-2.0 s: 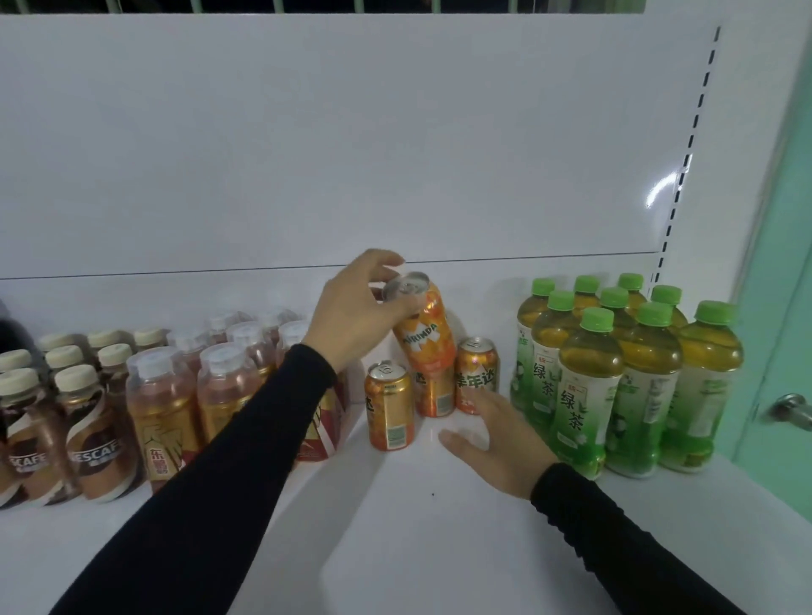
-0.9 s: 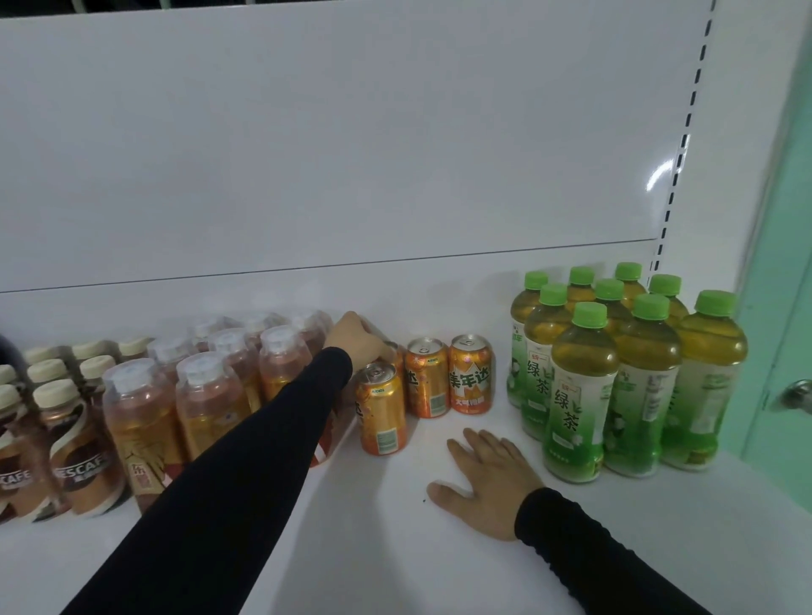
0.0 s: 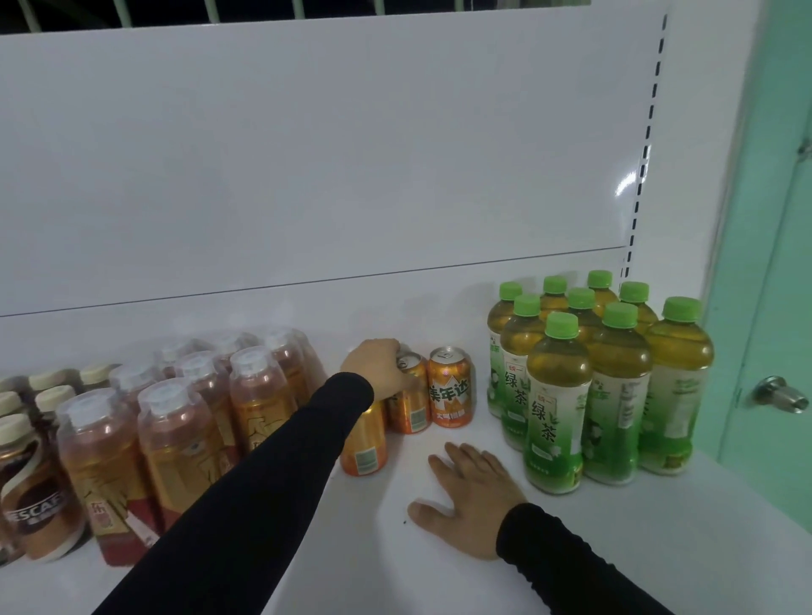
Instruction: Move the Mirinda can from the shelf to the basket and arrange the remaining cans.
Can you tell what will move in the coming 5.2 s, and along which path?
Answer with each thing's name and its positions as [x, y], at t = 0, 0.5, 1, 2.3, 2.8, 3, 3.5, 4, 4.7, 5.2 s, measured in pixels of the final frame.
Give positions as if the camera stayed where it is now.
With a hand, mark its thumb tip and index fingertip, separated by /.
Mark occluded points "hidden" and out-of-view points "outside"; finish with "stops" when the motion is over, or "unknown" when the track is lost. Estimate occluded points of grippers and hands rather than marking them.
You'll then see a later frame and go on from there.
orange Mirinda can: [409, 394] [404, 362] [386, 348] [394, 433] [387, 436] [389, 435] [389, 432] [395, 436] [391, 428] [392, 423]
left hand: [423, 381]/[406, 366] [417, 344]/[391, 338] [390, 309]/[359, 282] [366, 401]/[375, 390] [365, 400]/[365, 388] [370, 401]/[366, 386] [369, 400]/[370, 392] [365, 399]/[380, 393] [357, 397]/[375, 392] [357, 390]/[375, 387]
right hand: [413, 502]/[432, 451] [413, 503]/[433, 450] [427, 429]/[430, 416] [402, 470]/[413, 421] [399, 473]/[407, 424] [388, 484]/[412, 424] [393, 473]/[409, 420] [406, 464]/[411, 425] [426, 445]/[416, 425] [400, 467]/[413, 420]

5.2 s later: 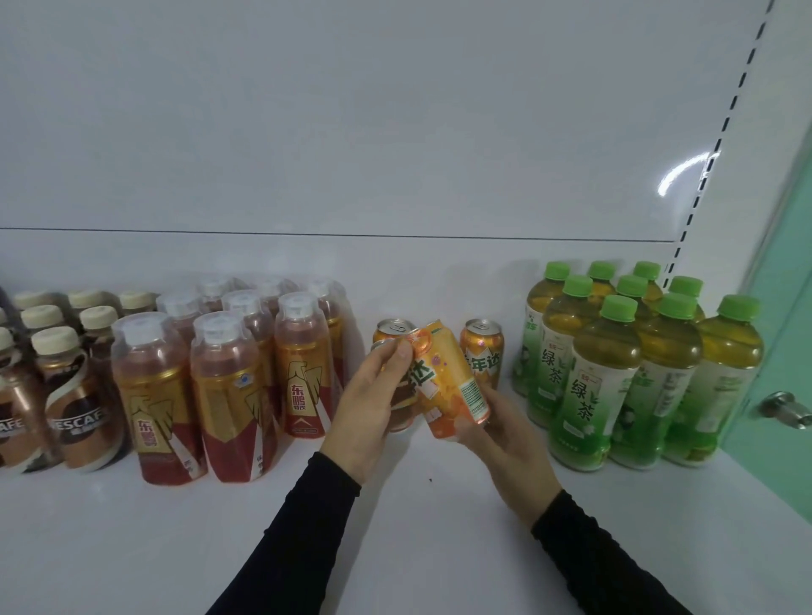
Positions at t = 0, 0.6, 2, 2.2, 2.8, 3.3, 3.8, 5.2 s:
orange Mirinda can: [445, 380] [446, 383] [450, 353] [446, 333] [460, 337] [446, 343] [467, 374] [459, 332]
left hand: [411, 345]/[420, 346] [413, 347]/[419, 345] [450, 353]/[414, 310] [428, 308]/[433, 317] [434, 308]/[449, 336] [455, 356]/[422, 281] [471, 420]/[469, 340] [475, 304]/[461, 274]
right hand: [452, 422]/[456, 383] [435, 437]/[464, 377] [458, 424]/[485, 352] [441, 400]/[489, 323] [444, 375]/[485, 305] [441, 388]/[452, 342] [443, 419]/[478, 354] [447, 472]/[464, 412]

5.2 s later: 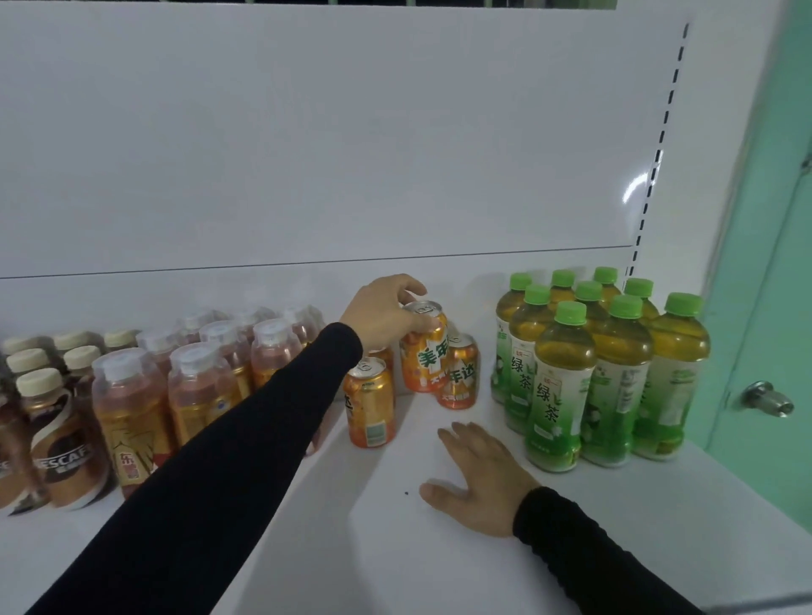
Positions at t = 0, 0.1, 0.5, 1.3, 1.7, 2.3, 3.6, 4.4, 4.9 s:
orange Mirinda can: [424, 346] [427, 345] [430, 362] [430, 369] [386, 345] stops
orange Mirinda can: [458, 373] [458, 373] [458, 373] [458, 373] [465, 367] [475, 355] [393, 410] [389, 394] [386, 393]
left hand: [439, 318]/[426, 291] [436, 319]/[425, 295] [427, 343]/[420, 324] [437, 338]/[423, 315] [474, 358]/[452, 344] [482, 345]/[459, 327] [407, 381]/[411, 372] [397, 372]/[398, 362] [384, 361]/[400, 361]
right hand: [424, 483]/[441, 424] [425, 489]/[439, 436] [424, 489]/[439, 439] [423, 490]/[439, 439] [424, 490]/[439, 440] [433, 465]/[447, 434] [434, 426]/[422, 412] [443, 415]/[437, 395] [429, 430]/[432, 399]

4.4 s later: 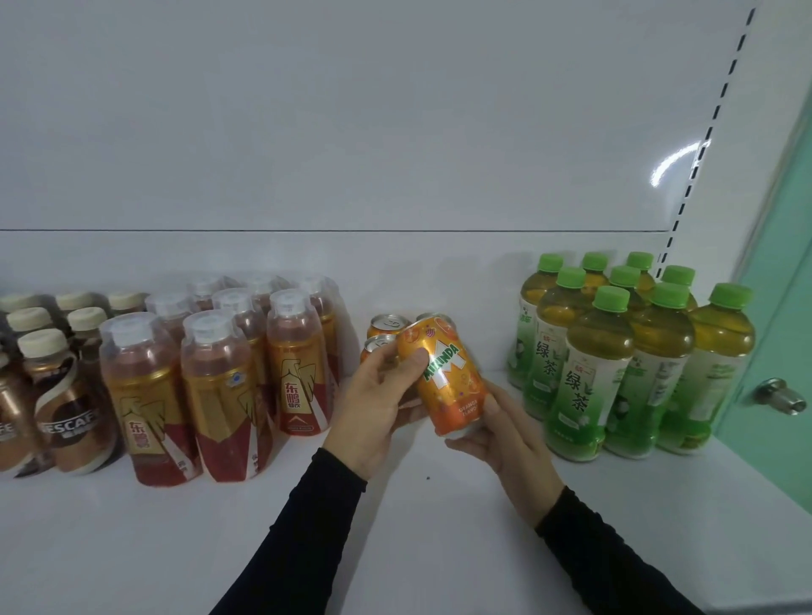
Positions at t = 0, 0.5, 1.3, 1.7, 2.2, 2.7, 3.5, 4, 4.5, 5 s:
orange Mirinda can: [441, 377] [441, 377] [444, 380] [447, 378] [452, 366] [463, 382] [467, 386] [452, 376] [473, 384] [446, 390]
left hand: [425, 351]/[422, 341] [412, 339]/[425, 339] [415, 342]/[425, 350] [409, 340]/[419, 341] [456, 372]/[416, 319] [444, 358]/[468, 371] [440, 359]/[455, 372] [466, 388]/[442, 326] [487, 419]/[467, 348] [461, 402]/[436, 340]
right hand: [477, 399]/[462, 377] [462, 415]/[458, 381] [468, 410]/[448, 389] [446, 427]/[462, 378] [449, 427]/[476, 366] [450, 421]/[491, 358] [449, 420]/[489, 358] [436, 433]/[458, 387] [450, 431]/[476, 374] [466, 443]/[498, 389]

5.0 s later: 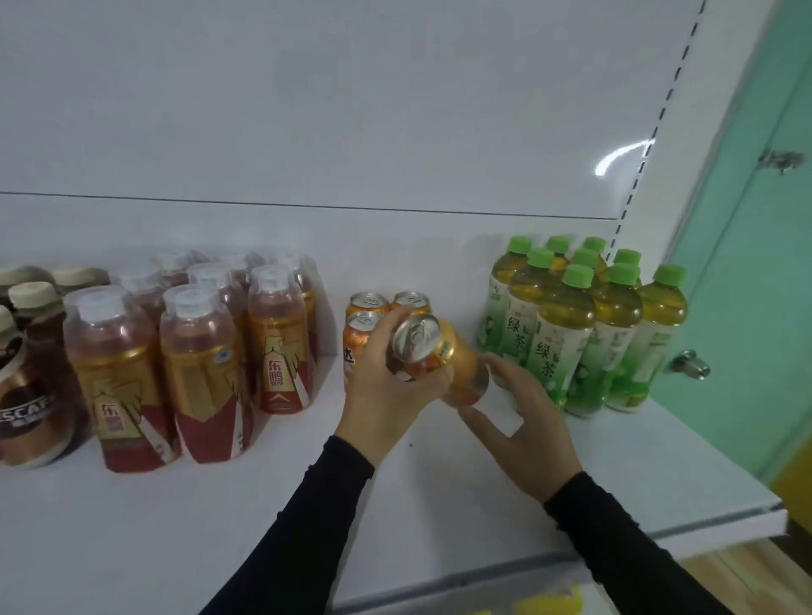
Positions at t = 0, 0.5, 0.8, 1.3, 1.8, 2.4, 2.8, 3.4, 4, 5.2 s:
orange Mirinda can: [440, 360] [635, 468] outside outside outside outside outside outside outside outside
left hand: [452, 372]/[429, 314] [619, 467]/[559, 381] outside outside outside outside outside outside outside outside
right hand: [455, 409]/[481, 361] outside outside unknown

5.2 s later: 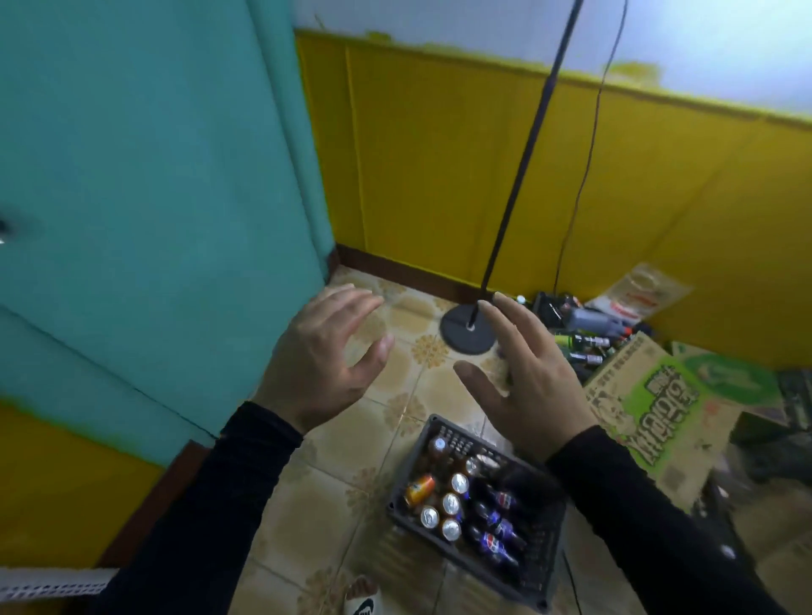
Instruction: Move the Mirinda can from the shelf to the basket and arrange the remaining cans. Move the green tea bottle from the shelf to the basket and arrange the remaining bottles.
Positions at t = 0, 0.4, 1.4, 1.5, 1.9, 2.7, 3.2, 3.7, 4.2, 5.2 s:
left hand: [385, 334]/[375, 305] outside unknown
right hand: [460, 356]/[482, 305] [234, 490]/[248, 330] unknown

